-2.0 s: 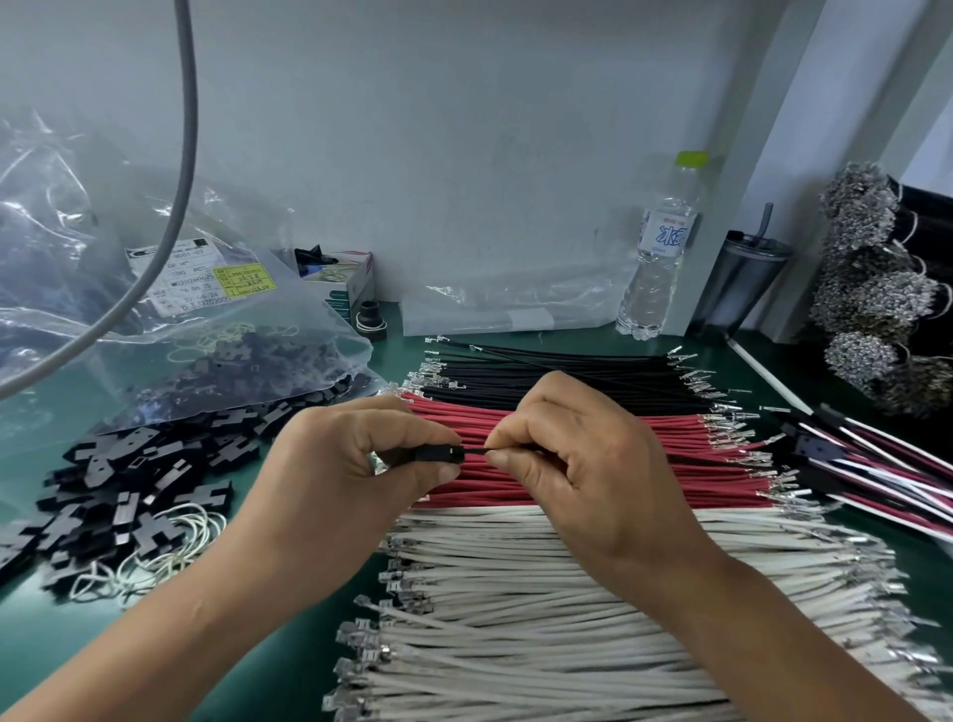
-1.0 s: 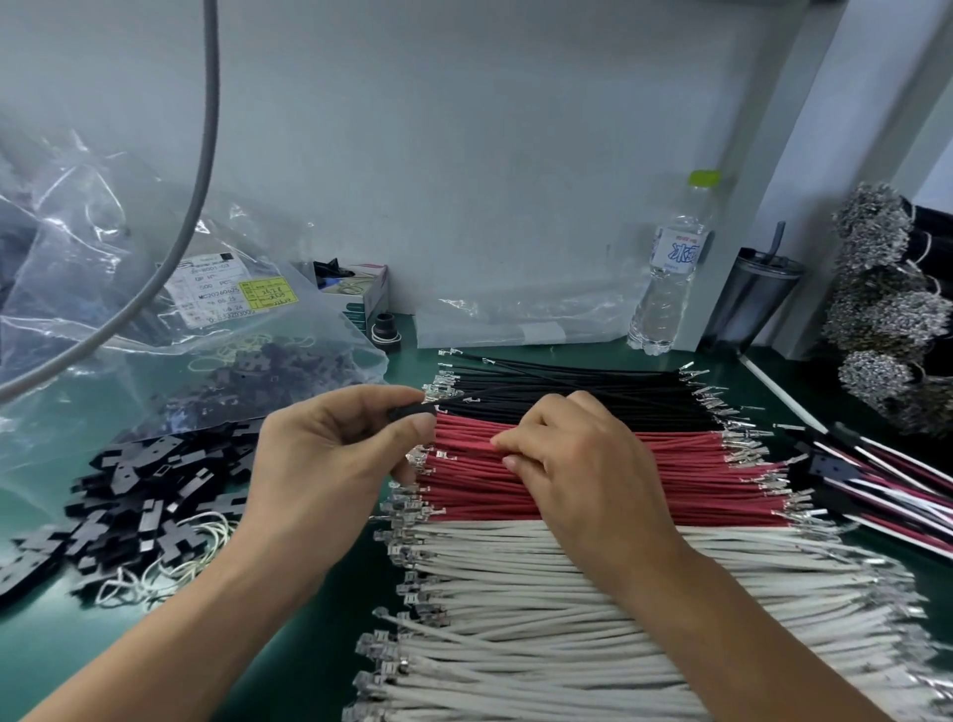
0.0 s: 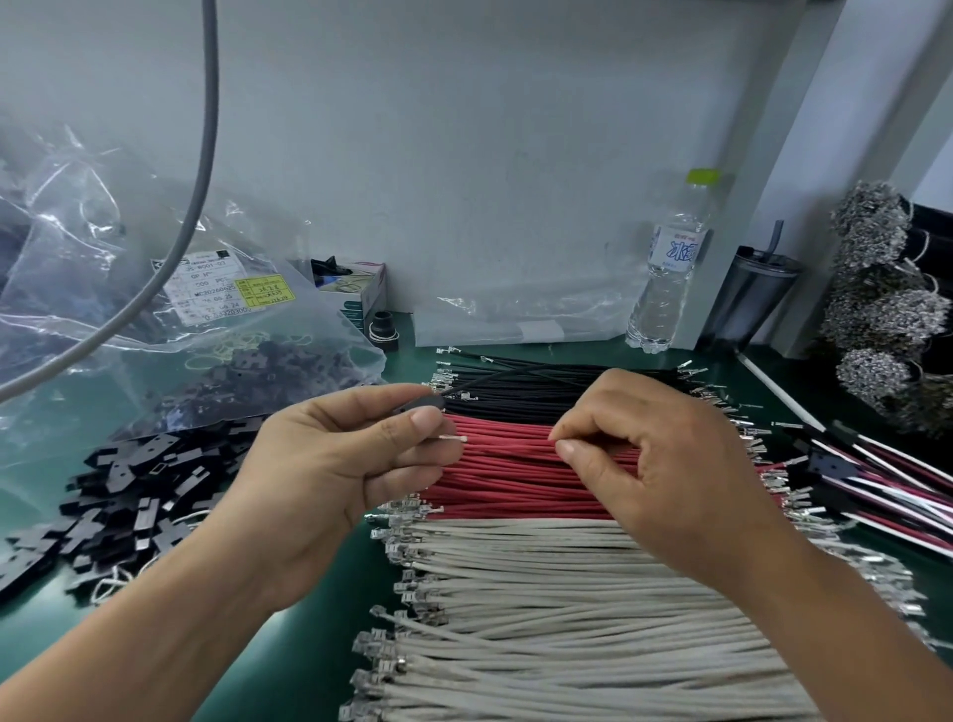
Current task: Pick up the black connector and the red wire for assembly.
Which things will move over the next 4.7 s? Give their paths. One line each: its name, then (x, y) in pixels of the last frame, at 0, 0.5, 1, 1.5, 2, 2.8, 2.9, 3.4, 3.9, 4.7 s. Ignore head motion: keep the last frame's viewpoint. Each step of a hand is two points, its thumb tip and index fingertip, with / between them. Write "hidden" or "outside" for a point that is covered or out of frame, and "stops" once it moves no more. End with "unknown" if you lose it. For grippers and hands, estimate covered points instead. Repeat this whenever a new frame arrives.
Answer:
black connector: (426, 403) (441, 407) (438, 429) (440, 456) (451, 444) (423, 433) (420, 432) (417, 424) stops
black wire: hidden hidden hidden hidden (498, 453) (603, 457) (613, 459) (489, 434) stops
red wire: (543, 441) (512, 421) (506, 427) (747, 445) (503, 449) (603, 463) (613, 465) (481, 424) stops
white wire: hidden hidden hidden hidden hidden (685, 525) (688, 527) (493, 431) stops
left hand: (429, 432)/(435, 402) (433, 426)/(445, 412) (447, 429)/(460, 424) (453, 451)/(463, 450) (470, 470)/(475, 441) (440, 450)/(442, 434) (440, 448)/(441, 427) (439, 443)/(436, 415) (440, 451)/(440, 420) (445, 451)/(448, 429)
right hand: (564, 444)/(558, 455) (541, 423)/(520, 413) (537, 420)/(523, 416) (552, 427)/(536, 424) (522, 439)/(523, 443) (458, 545)/(460, 520) (462, 544)/(462, 521) (521, 452)/(501, 427) (525, 432)/(506, 416) (565, 419)/(533, 403)

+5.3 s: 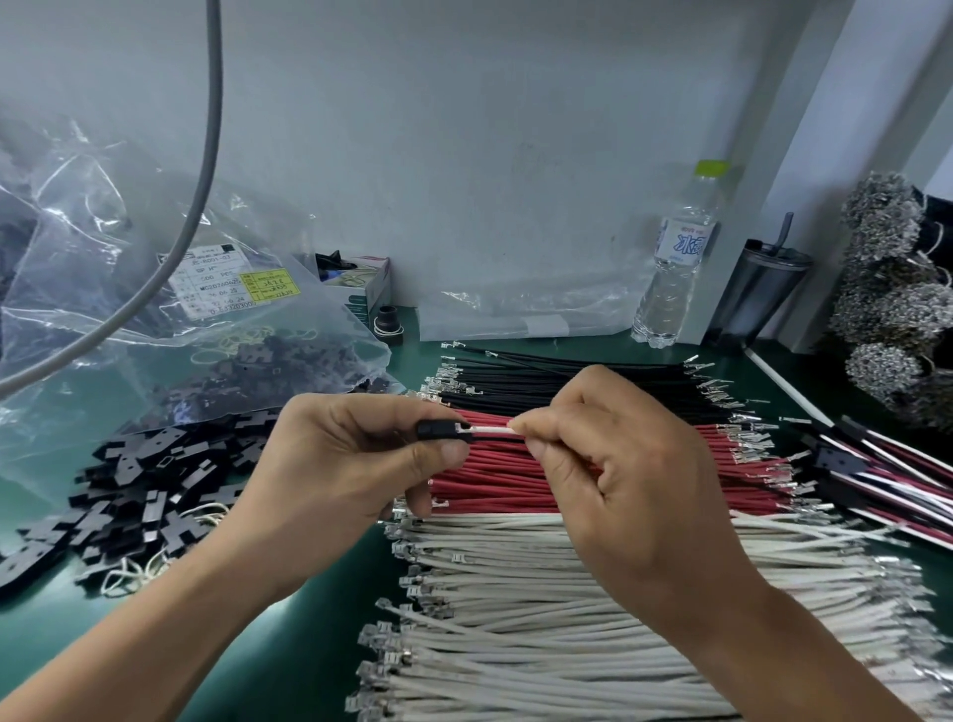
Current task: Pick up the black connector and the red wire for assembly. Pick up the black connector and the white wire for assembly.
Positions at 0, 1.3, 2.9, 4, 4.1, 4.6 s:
black connector: (439, 430) (460, 458) hidden hidden hidden hidden
white wire: (497, 430) (493, 461) hidden hidden hidden hidden
black connector: hidden hidden hidden (387, 394) (413, 403) (451, 435)
black wire: hidden hidden hidden (512, 394) (512, 408) (520, 417)
left hand: (463, 461)/(465, 428) (486, 492)/(486, 475) unknown
right hand: (537, 431)/(516, 430) (504, 458)/(511, 471) unknown

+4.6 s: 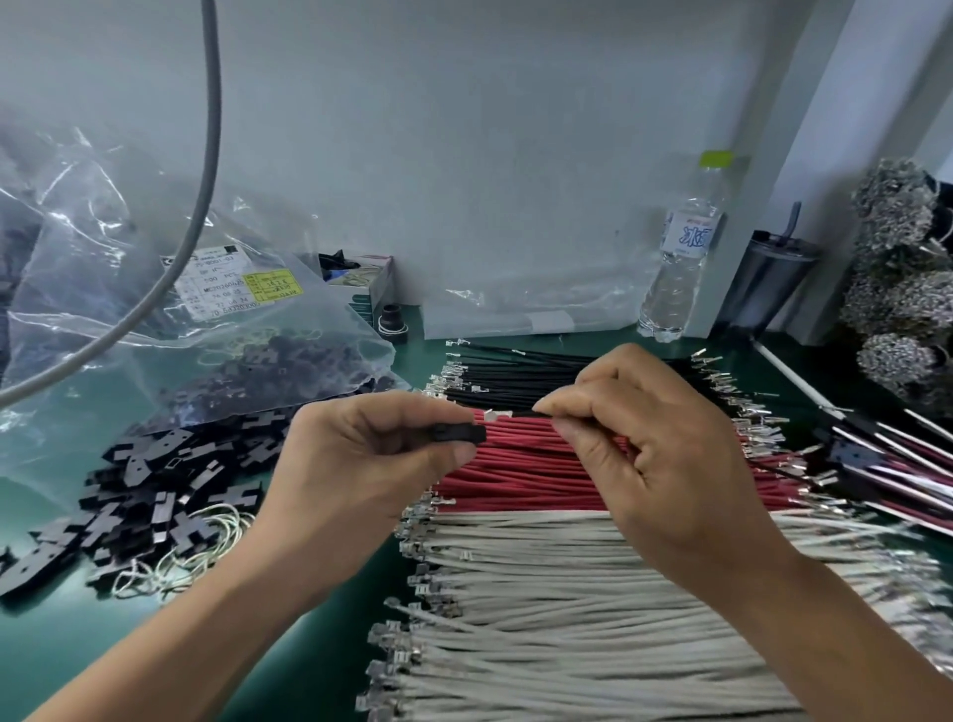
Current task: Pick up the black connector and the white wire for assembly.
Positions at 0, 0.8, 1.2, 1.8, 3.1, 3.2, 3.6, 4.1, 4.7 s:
black connector: (456, 433) (464, 446) (469, 442) (416, 403) (418, 467) (413, 474) (441, 464) (476, 450) (469, 455)
black wire: (526, 414) (510, 444) (506, 435) (671, 438) hidden hidden hidden hidden (516, 448)
red wire: hidden hidden hidden hidden (599, 571) (563, 559) (511, 479) (537, 441) (527, 457)
left hand: (472, 461)/(478, 413) (484, 468)/(485, 424) (483, 462)/(484, 419) (437, 420)/(432, 383) (437, 473)/(436, 458) (433, 482)/(436, 464) (423, 478)/(442, 472) (465, 459)/(473, 442) (456, 450)/(467, 442)
right hand: (564, 411)/(543, 408) (529, 434)/(522, 434) (522, 416)/(526, 422) (495, 454)/(492, 453) (635, 598)/(619, 589) (565, 549)/(550, 532) (541, 479)/(529, 480) (565, 442)/(545, 450) (557, 445)/(539, 461)

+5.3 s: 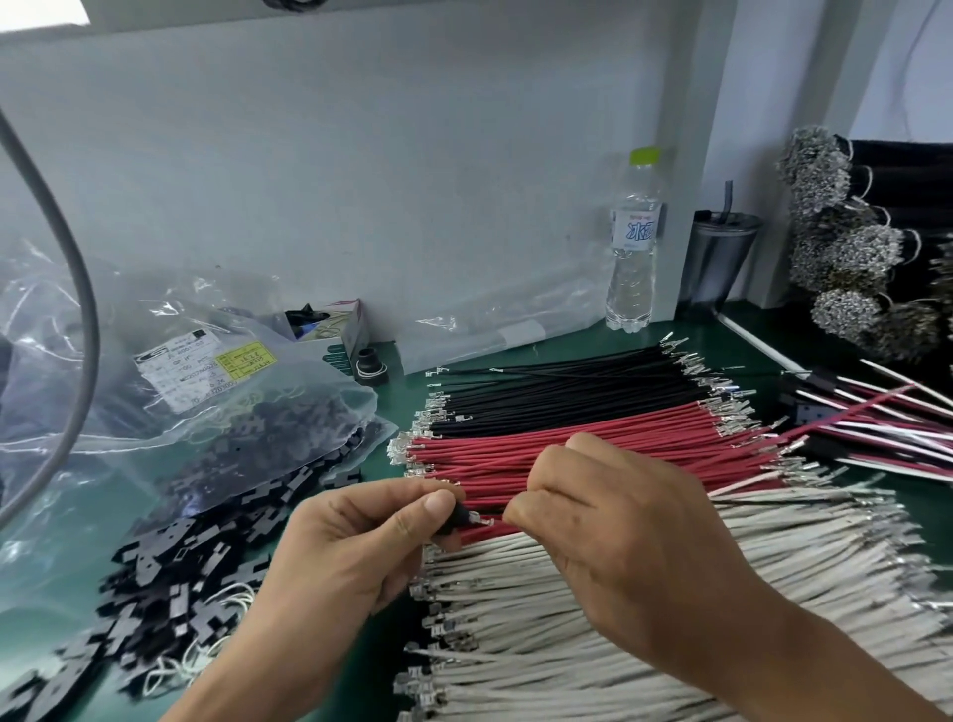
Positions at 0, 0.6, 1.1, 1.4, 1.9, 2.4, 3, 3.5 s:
black connector: (454, 517) (456, 511) (459, 522) (440, 500) (443, 501) (439, 502) (445, 506) (453, 509)
black wire: (491, 508) (497, 510) (594, 501) (654, 496) (651, 496) (672, 498) hidden hidden
red wire: (715, 485) (500, 516) (721, 520) (655, 501) (659, 500) (502, 510) (493, 518) (502, 514)
white wire: hidden hidden hidden (497, 585) (506, 591) (503, 558) (493, 508) (496, 507)
left hand: (436, 514)/(450, 498) (477, 533)/(463, 499) (496, 544)/(480, 526) (459, 527)/(459, 498) (457, 531)/(452, 484) (460, 529)/(455, 495) (464, 532)/(451, 493) (472, 539)/(462, 500)
right hand: (555, 516)/(539, 529) (509, 503)/(518, 514) (508, 519)/(521, 532) (505, 605)/(519, 602) (507, 570)/(509, 567) (509, 541)/(509, 549) (507, 502)/(500, 503) (511, 493)/(508, 492)

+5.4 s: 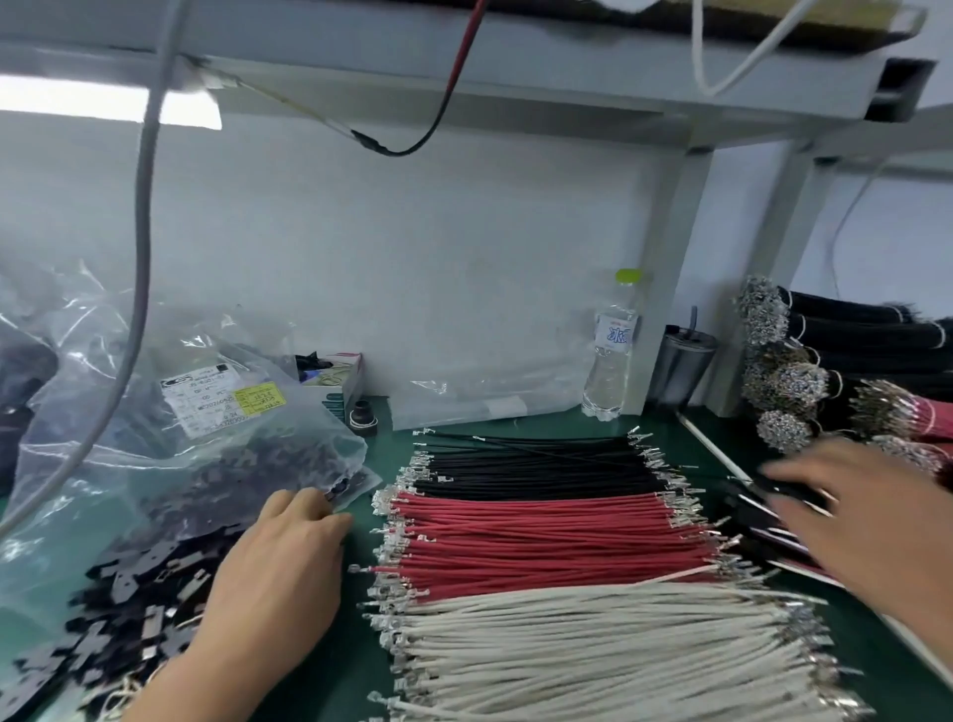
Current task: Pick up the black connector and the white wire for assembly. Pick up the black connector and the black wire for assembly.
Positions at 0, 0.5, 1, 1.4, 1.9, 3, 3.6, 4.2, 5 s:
black connector: hidden hidden hidden hidden (416, 545) (422, 570) (433, 566) (381, 519) (401, 509)
black wire: hidden (482, 476) (494, 420) (524, 478) (500, 509) (475, 561) (466, 559) (619, 516) (610, 508)
left hand: (340, 536)/(357, 525) (361, 536)/(341, 526) (335, 537)/(314, 549) (370, 558)/(367, 561) (426, 571)/(436, 527) (448, 595)/(452, 556) (456, 604)/(457, 560) (404, 535)/(396, 502) (390, 532)/(400, 506)
right hand: (771, 473)/(759, 461) (487, 470)/(479, 467) (509, 417)/(503, 417) (563, 482)/(547, 468) (536, 507)/(522, 498) (486, 553)/(480, 561) (478, 550)/(471, 554) (473, 548)/(475, 545) (485, 523)/(471, 519)

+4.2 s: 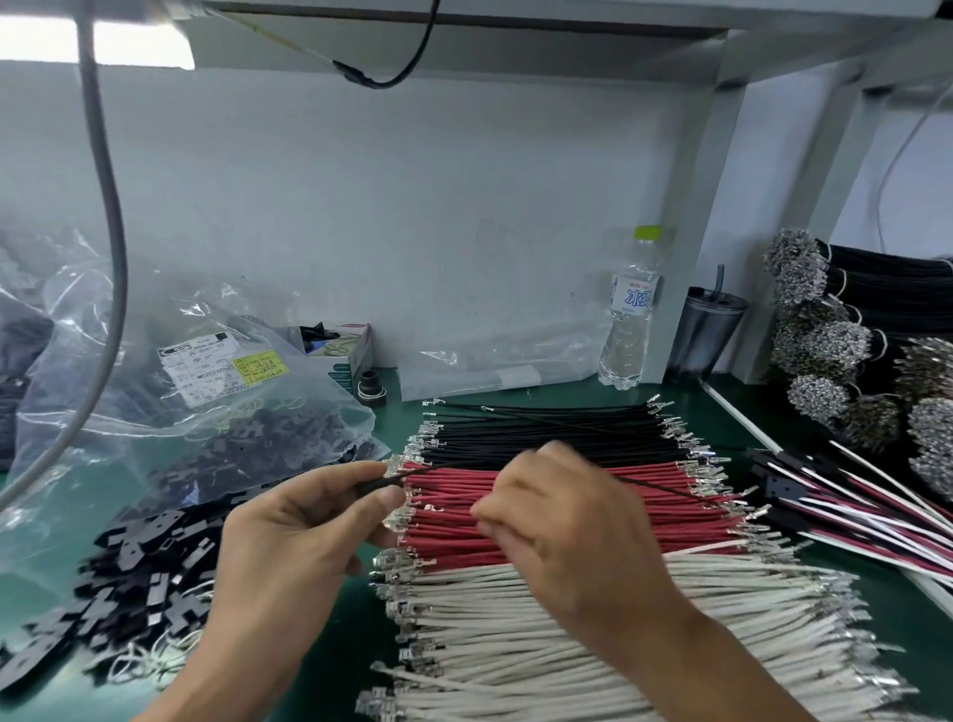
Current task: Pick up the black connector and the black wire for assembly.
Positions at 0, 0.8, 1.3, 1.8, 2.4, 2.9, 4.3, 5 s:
black connector: (378, 485) (400, 475) (379, 468) (430, 504) (428, 515) (425, 516) (406, 533) (421, 536)
black wire: (633, 481) (623, 473) (420, 450) (506, 471) (505, 480) (506, 477) (451, 520) hidden
red wire: hidden (535, 604) (494, 613) (490, 508) (492, 505) (486, 507) (459, 530) (470, 537)
left hand: (402, 502)/(394, 468) (387, 499)/(400, 473) (371, 484)/(380, 468) (435, 531)/(432, 503) (432, 540)/(437, 523) (430, 532)/(438, 518) (419, 524)/(433, 527) (432, 521)/(455, 513)
right hand: (477, 516)/(479, 512) (489, 490)/(475, 485) (500, 598)/(501, 586) (510, 513)/(504, 522) (513, 508)/(508, 519) (507, 512)/(499, 511) (484, 526)/(471, 520) (486, 531)/(484, 544)

